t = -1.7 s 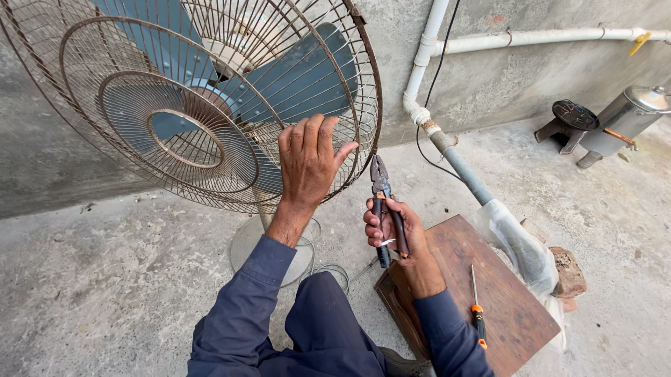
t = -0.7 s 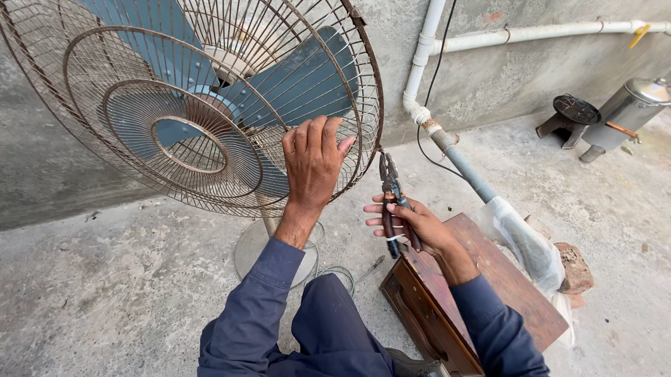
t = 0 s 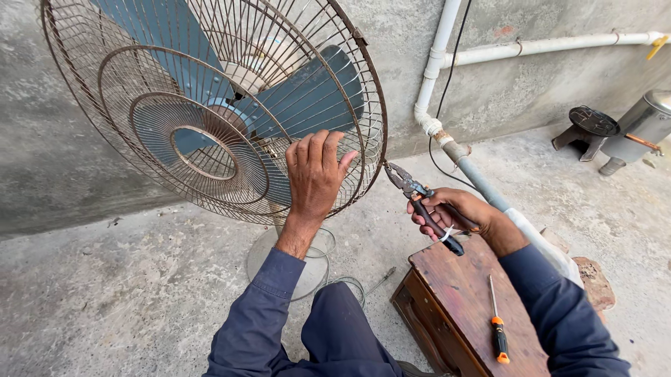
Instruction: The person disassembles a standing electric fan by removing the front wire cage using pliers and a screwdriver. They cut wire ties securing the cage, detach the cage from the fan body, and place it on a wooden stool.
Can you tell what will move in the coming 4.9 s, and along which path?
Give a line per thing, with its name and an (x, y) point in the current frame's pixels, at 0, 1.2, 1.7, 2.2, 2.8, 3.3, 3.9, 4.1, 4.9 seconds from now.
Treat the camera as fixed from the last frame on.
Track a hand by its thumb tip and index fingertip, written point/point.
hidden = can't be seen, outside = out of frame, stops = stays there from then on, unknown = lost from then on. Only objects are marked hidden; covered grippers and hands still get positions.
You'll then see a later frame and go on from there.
metal pliers with dark handles: (418, 196) (403, 92) (409, 76) (407, 77) (409, 70) (415, 65) (430, 30) (431, 31) (392, 10)
pedestal fan with blue blades and wire cage: (224, 120) (216, 124) (211, 120) (211, 123) (209, 121) (209, 120) (220, 117) (219, 114) (206, 123)
left hand: (359, 157)/(339, 132) (357, 137)/(351, 57) (358, 112)/(350, 30) (359, 113)/(350, 31) (356, 112)/(348, 35) (355, 110)/(345, 40) (355, 112)/(348, 39) (351, 113)/(343, 42) (229, 41)/outside
right hand: (426, 201)/(414, 211) (406, 108)/(420, 83) (408, 95)/(422, 65) (405, 94)/(425, 55) (417, 79)/(428, 61) (431, 61)/(438, 70) (457, 14)/(464, 20) (447, 21)/(456, 23) (398, 16)/outside

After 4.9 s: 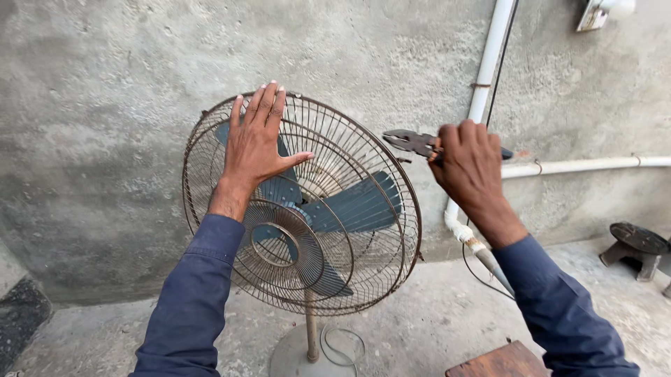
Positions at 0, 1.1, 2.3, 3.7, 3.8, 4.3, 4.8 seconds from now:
metal pliers with dark handles: (431, 148) (367, 99) (367, 99) (369, 104) (369, 103) (370, 105) (376, 102)
pedestal fan with blue blades and wire cage: (288, 218) (312, 215) (307, 218) (308, 213) (308, 213) (310, 218) (307, 219)
left hand: (314, 163)/(283, 93) (357, 149)/(312, 99) (351, 154)/(307, 93) (327, 97)/(323, 97) (327, 94)/(322, 97) (311, 85)/(305, 82) (242, 137)/(210, 119)
right hand: (436, 152)/(445, 140) (381, 90)/(388, 95) (384, 94)/(387, 83) (355, 107)/(372, 113) (355, 105)/(370, 109) (357, 108)/(371, 116) (364, 106)/(377, 110)

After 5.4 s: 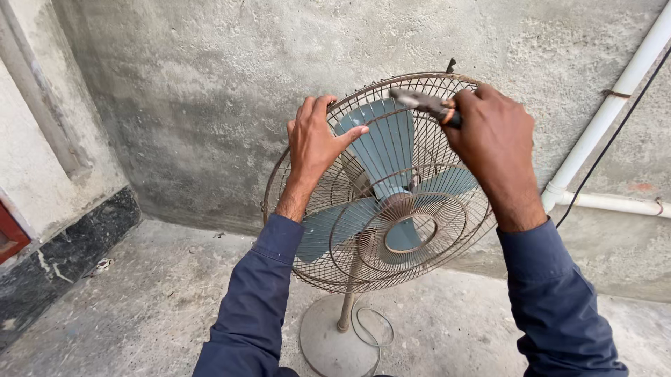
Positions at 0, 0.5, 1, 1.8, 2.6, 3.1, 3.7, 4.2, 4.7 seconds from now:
metal pliers with dark handles: (446, 110) (409, 115) (374, 114) (373, 103) (375, 95) (363, 91) (355, 89) (347, 91) (350, 86)
left hand: (368, 132)/(333, 99) (372, 131)/(353, 104) (375, 130)/(362, 87) (367, 116)/(348, 88) (361, 159)/(318, 107) (354, 171)/(314, 126) stops
right hand: (441, 115)/(466, 118) (409, 136)/(428, 133) (392, 134)/(403, 114) (393, 80)/(398, 43) (445, 64)/(408, 57) (406, 64)/(374, 53) (371, 53)/(353, 58) (344, 54)/(333, 74) (363, 51)/(336, 53)

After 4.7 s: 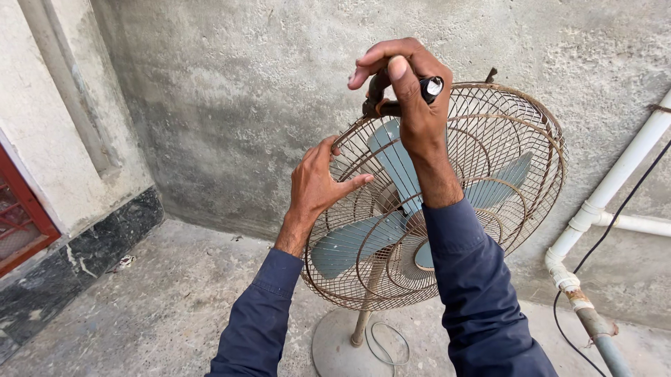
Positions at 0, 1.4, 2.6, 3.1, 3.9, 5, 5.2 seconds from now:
metal pliers with dark handles: (382, 102) (289, 155) (438, 134) (412, 186) (391, 215) (445, 214) (461, 218)
pedestal fan with blue blades and wire cage: (415, 220) (416, 222) (422, 217) (427, 209) (421, 211) (423, 204) (428, 207)
left hand: (373, 180)/(339, 139) (374, 187)/(339, 136) (380, 178)/(348, 145) (382, 180)/(347, 145) (383, 180)/(349, 142) (381, 235)/(348, 168) (410, 241)/(370, 176)
right hand: (398, 68)/(370, 68) (281, 174)/(293, 168) (502, 144)/(510, 121) (421, 213)/(434, 198) (367, 234)/(398, 213) (417, 234)/(434, 227) (434, 240)/(449, 231)

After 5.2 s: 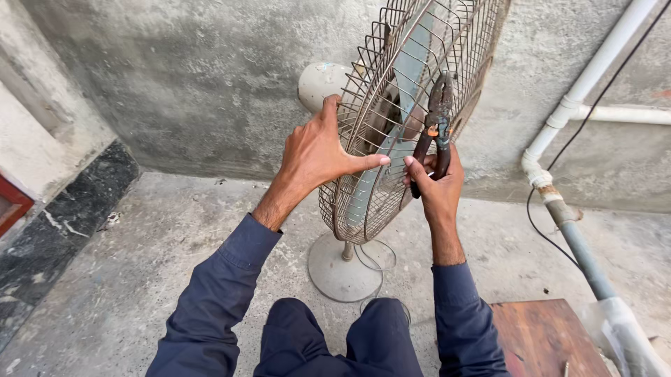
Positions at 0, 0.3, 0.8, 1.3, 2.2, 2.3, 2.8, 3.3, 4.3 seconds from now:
metal pliers with dark handles: (436, 132) (435, 202) (343, 267) (345, 258) (353, 255) (352, 255) (357, 255) (361, 253) (357, 261)
left hand: (384, 162)/(335, 98) (386, 163)/(338, 107) (390, 163)/(341, 111) (390, 164)/(341, 108) (388, 165)/(341, 110) (389, 165)/(341, 109) (389, 165)/(342, 110) (390, 167)/(340, 108) (387, 170)/(338, 107)
right hand: (410, 159)/(425, 148) (413, 226)/(417, 203) (338, 280)/(325, 287) (346, 267)/(327, 274) (365, 275)/(338, 276) (366, 276)/(339, 277) (367, 273)/(352, 276) (372, 272)/(361, 276) (367, 287)/(358, 282)

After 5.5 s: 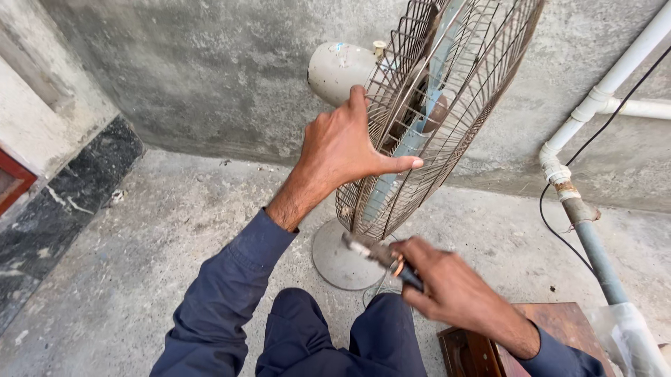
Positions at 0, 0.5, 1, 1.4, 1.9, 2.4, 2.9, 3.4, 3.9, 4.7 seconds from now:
metal pliers with dark handles: (394, 264) (394, 206) (381, 207) (386, 214) (385, 209) (454, 170) (428, 168) (425, 170) (391, 271) (319, 248)
pedestal fan with blue blades and wire cage: (423, 111) (420, 108) (419, 104) (420, 108) (422, 108) (420, 106) (414, 106) (414, 111) (407, 114) (388, 103)
left hand: (415, 160)/(357, 93) (419, 160)/(358, 84) (421, 158)/(358, 84) (417, 160)/(357, 90) (414, 157)/(353, 87) (384, 147)/(335, 79) (354, 184)/(280, 114) (357, 209)/(289, 168) (345, 204)/(291, 164) (321, 182)/(268, 137)
right hand: (415, 284)/(395, 246) (402, 231)/(411, 189) (416, 218)/(399, 189) (415, 213)/(396, 183) (412, 220)/(397, 193) (440, 177)/(463, 138) (419, 174)/(441, 135) (415, 176)/(438, 135) (381, 277)/(382, 252) (310, 251)/(306, 242)

